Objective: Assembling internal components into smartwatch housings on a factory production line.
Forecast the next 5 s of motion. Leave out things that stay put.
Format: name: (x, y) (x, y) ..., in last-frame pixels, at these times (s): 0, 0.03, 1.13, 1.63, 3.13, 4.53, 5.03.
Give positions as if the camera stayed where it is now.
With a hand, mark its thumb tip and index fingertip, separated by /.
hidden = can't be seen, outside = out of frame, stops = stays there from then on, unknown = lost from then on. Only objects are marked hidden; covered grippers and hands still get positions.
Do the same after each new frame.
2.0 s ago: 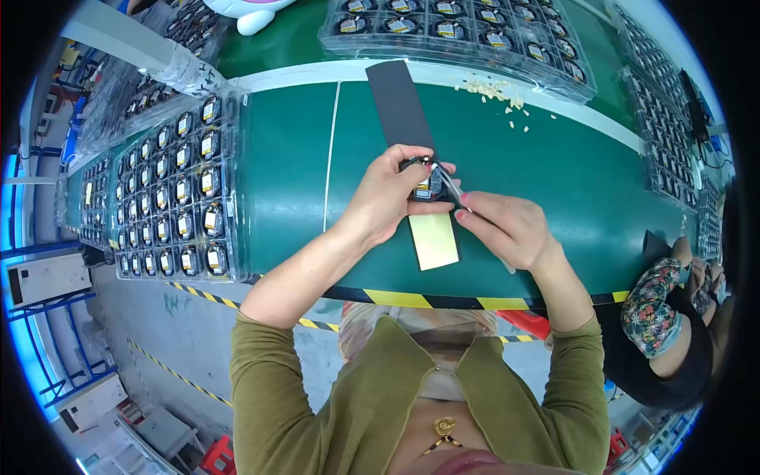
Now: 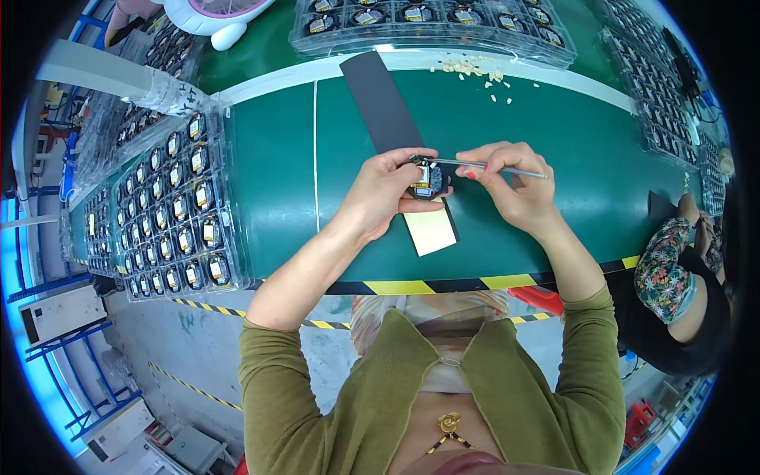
black smartwatch housing: (426, 178) (426, 178) (426, 182) (426, 179) (423, 148) hidden hidden
metal tweezers: (489, 167) (489, 169) (487, 196) (497, 167) (480, 227) (449, 223) (464, 230)
left hand: (421, 169)/(436, 156) (421, 169)/(436, 157) (422, 165)/(438, 160) (422, 162)/(439, 154) (423, 158)/(422, 139) outside (452, 28)/(454, 28)
right hand: (477, 167)/(490, 161) (476, 170)/(489, 165) (468, 193)/(489, 195) (482, 175)/(498, 160) (440, 227)/(448, 215) (434, 233)/(436, 226) (435, 238)/(439, 224)

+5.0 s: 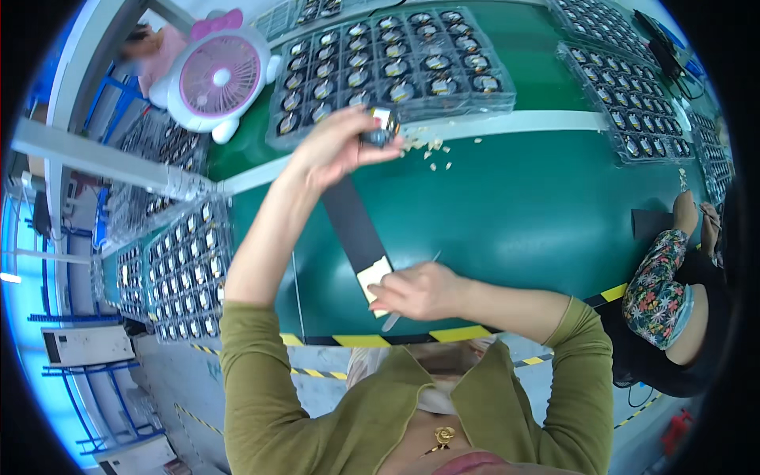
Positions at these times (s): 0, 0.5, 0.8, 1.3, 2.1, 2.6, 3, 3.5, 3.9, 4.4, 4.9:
black smartwatch housing: (379, 126) (364, 229) (360, 239) (364, 236) (368, 244) (352, 226) (359, 226) (359, 227) (367, 237) stops
metal tweezers: (411, 292) (403, 238) (396, 242) (389, 253) (385, 228) (443, 175) (425, 237) (423, 246) (422, 204) stops
left hand: (377, 116)/(383, 113) (361, 225)/(363, 209) (365, 229)/(365, 216) (367, 235)/(377, 217) (367, 234)/(383, 226) (345, 216)/(356, 210) (357, 218)/(364, 211) (358, 219)/(364, 214) (365, 230)/(376, 222) stops
right hand: (385, 300)/(386, 288) (388, 233)/(383, 222) (380, 237)/(374, 226) (380, 237)/(378, 237) (378, 236)/(383, 233) (434, 146)/(429, 168) (419, 232)/(417, 232) (423, 234)/(416, 232) (429, 195)/(429, 186) (426, 198)/(432, 191) (424, 198)/(431, 194)

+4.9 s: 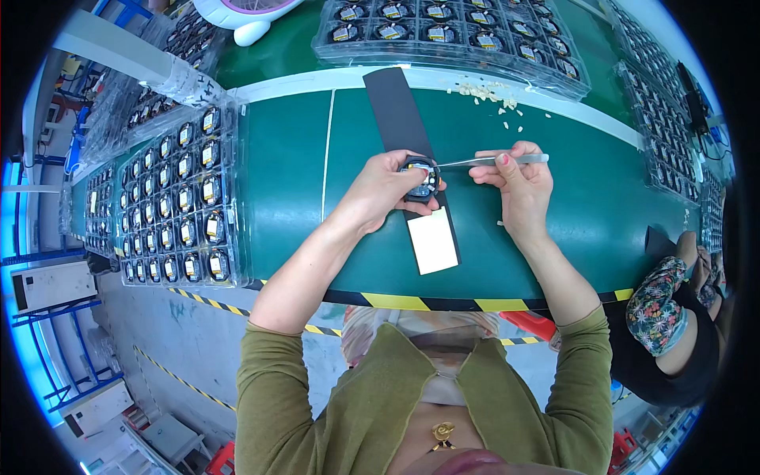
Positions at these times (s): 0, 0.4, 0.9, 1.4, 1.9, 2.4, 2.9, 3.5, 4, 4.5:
black smartwatch housing: (418, 179) (418, 179) (418, 180) (418, 180) (418, 178) (435, 177) (429, 170) (407, 174) stops
metal tweezers: (493, 160) (490, 163) (490, 164) (490, 164) (495, 165) (482, 168) (466, 200) (518, 202) (448, 204) (449, 205)

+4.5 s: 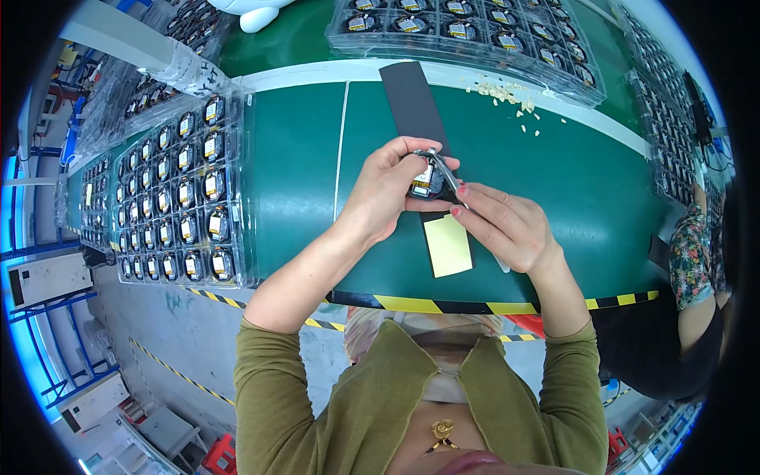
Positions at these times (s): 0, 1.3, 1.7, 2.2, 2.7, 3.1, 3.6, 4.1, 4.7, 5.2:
black smartwatch housing: (424, 175) (425, 176) (427, 175) (432, 175) (431, 173) (429, 172) (427, 172) (442, 190) stops
metal tweezers: (469, 209) hidden (474, 207) (497, 180) (494, 177) (493, 181) (491, 191) (488, 217) (496, 223) (485, 220)

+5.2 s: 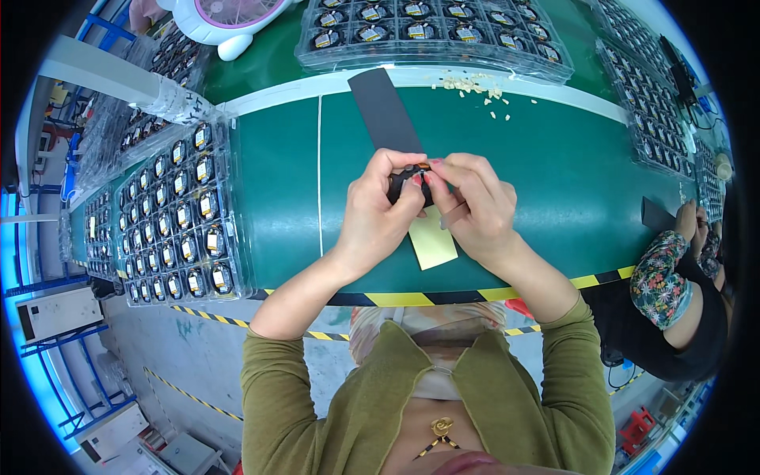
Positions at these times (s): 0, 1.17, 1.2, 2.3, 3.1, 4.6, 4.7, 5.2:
black smartwatch housing: (411, 186) (407, 190) (407, 189) (420, 178) (514, 5) hidden hidden hidden
black smartwatch housing: hidden hidden hidden hidden outside outside outside (425, 147)
metal tweezers: (457, 207) (447, 216) (446, 216) (468, 229) hidden hidden hidden hidden
left hand: (418, 180)/(420, 162) (419, 187)/(419, 165) (420, 185)/(420, 162) (418, 188)/(430, 175) (434, 186)/(430, 150) (423, 163)/(425, 134) (412, 158)/(408, 127) (413, 151)/(420, 121)
right hand: (434, 178)/(441, 169) (434, 177)/(442, 169) (435, 176)/(442, 168) (439, 182)/(450, 174) outside outside outside (458, 164)/(455, 145)

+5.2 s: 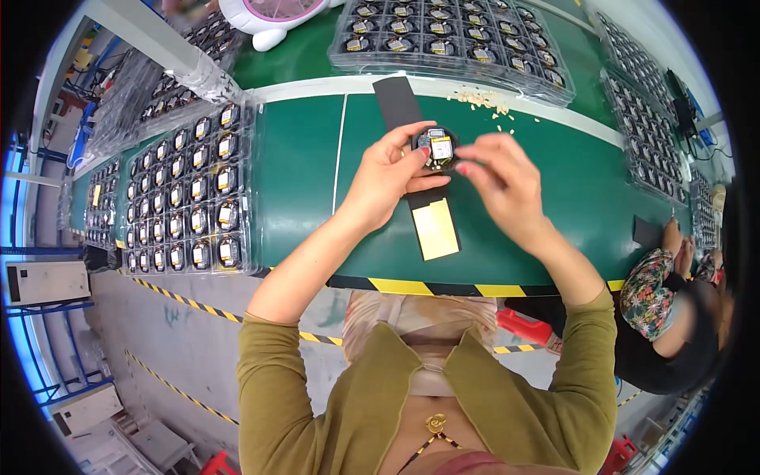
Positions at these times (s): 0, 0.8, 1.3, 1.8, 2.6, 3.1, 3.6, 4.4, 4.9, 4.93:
black smartwatch housing: (436, 148) (436, 168) (432, 168) (432, 169) (438, 167) (428, 169) (409, 151) (423, 157) (431, 171) (431, 171)
metal tweezers: hidden (463, 196) (465, 210) (462, 208) (470, 180) (471, 143) (483, 187) (500, 155) (500, 163) (500, 163)
left hand: (426, 150)/(434, 126) (439, 174)/(437, 145) (437, 166)/(426, 147) (440, 171)/(422, 150) (440, 178)/(443, 143) (427, 167)/(437, 148) (410, 148)/(413, 133) (414, 156)/(429, 137) (434, 174)/(444, 152) (434, 175)/(444, 152)
right hand: (464, 165)/(463, 147) (455, 177)/(462, 174) (450, 186)/(456, 177) (452, 185)/(456, 175) (457, 184)/(458, 178) (470, 154)/(471, 150) (479, 178)/(472, 182) (506, 147)/(496, 143) (506, 156)/(504, 149) (506, 156)/(505, 150)

